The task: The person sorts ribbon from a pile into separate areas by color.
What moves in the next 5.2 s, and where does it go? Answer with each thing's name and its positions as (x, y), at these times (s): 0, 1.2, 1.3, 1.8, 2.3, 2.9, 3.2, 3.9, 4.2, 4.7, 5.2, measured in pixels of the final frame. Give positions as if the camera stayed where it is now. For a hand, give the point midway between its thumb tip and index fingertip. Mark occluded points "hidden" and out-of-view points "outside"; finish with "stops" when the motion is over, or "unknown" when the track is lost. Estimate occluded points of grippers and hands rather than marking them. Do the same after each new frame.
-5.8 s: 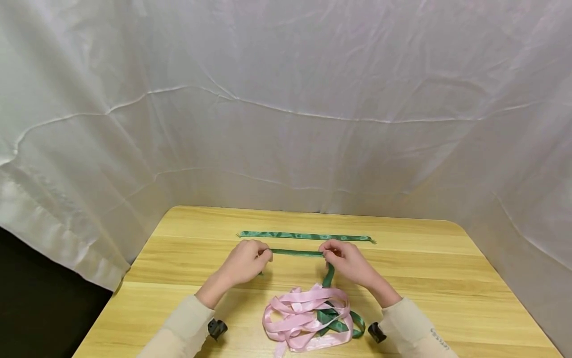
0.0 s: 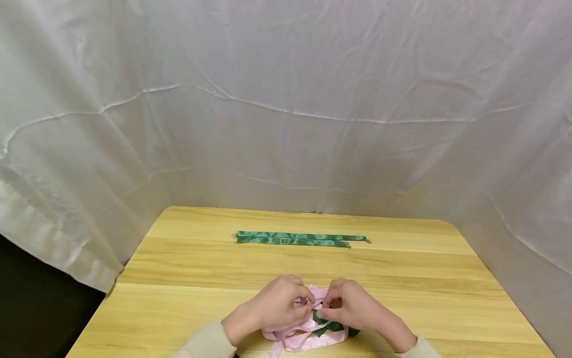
green satin ribbon: hidden (320, 320) (320, 320) (320, 295) (316, 295) (312, 284) (308, 281) (303, 264) (302, 257) (298, 246) (298, 245)

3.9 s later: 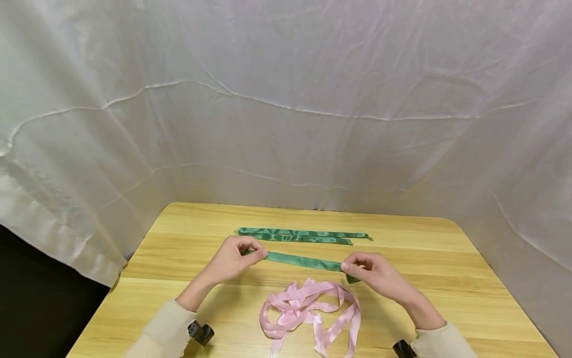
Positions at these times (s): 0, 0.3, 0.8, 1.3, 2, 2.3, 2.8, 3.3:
green satin ribbon: (305, 262) (304, 255) (300, 243) stops
left hand: (268, 256) (260, 251) (249, 241) (245, 240) (242, 242) stops
right hand: (345, 270) (351, 260) (359, 247) (363, 248) (361, 249) (359, 249) (360, 245) (355, 245)

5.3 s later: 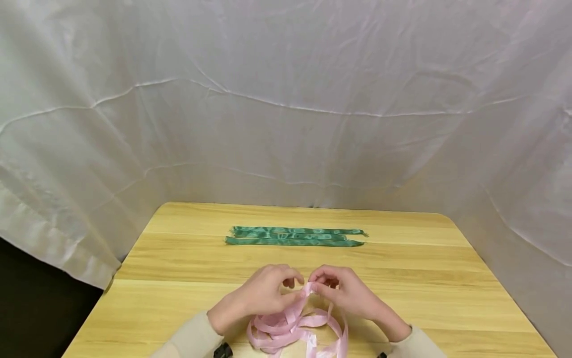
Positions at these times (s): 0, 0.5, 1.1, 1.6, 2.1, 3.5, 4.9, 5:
pink satin ribbon: (308, 288) (308, 279) (306, 272) (302, 258) (296, 264) (297, 271) (299, 277) (299, 277)
left hand: (306, 290) (310, 286) (293, 272) (267, 258) (243, 265) (212, 267) (216, 261) (229, 261)
right hand: (312, 287) (310, 279) (322, 272) (343, 256) (358, 257) (382, 274) (374, 266) (363, 266)

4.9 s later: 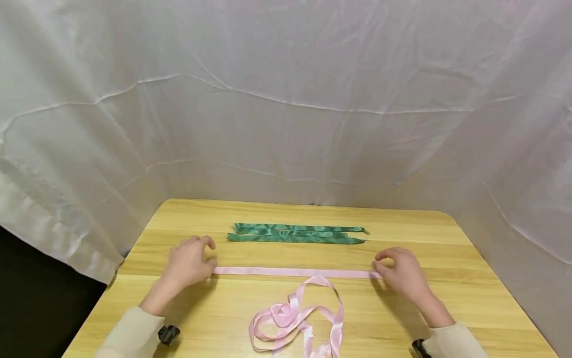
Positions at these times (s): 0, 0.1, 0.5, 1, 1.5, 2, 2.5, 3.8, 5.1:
pink satin ribbon: (313, 280) (313, 280) (313, 280) (312, 284) (312, 286) (312, 277) (310, 265) (294, 259) (288, 259)
left hand: (218, 258) (231, 257) (277, 272) (304, 281) (309, 288) (315, 281) (307, 273) (263, 261) (292, 261)
right hand: (375, 263) (364, 263) (329, 281) (324, 285) (322, 296) (318, 284) (313, 270) (337, 259) (297, 264)

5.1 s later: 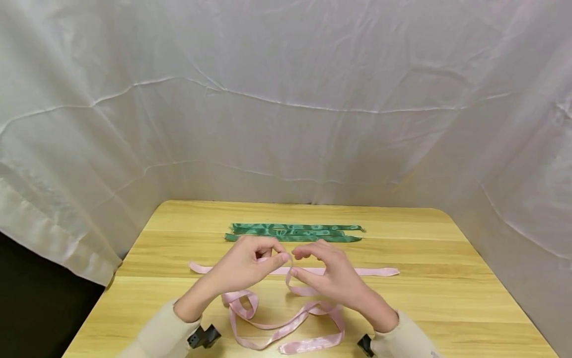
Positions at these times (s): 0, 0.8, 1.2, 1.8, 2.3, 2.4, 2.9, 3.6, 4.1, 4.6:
pink satin ribbon: (285, 259) (288, 256) (291, 255) (294, 259) (297, 263) (297, 264) (297, 274) (296, 279) stops
left hand: (289, 260) (258, 258) (240, 258) (226, 264) (220, 268) (218, 268) (211, 272) (209, 277) stops
right hand: (294, 264) (322, 261) (340, 257) (365, 263) (378, 263) (381, 264) (392, 277) (387, 278) (388, 277) (391, 273)

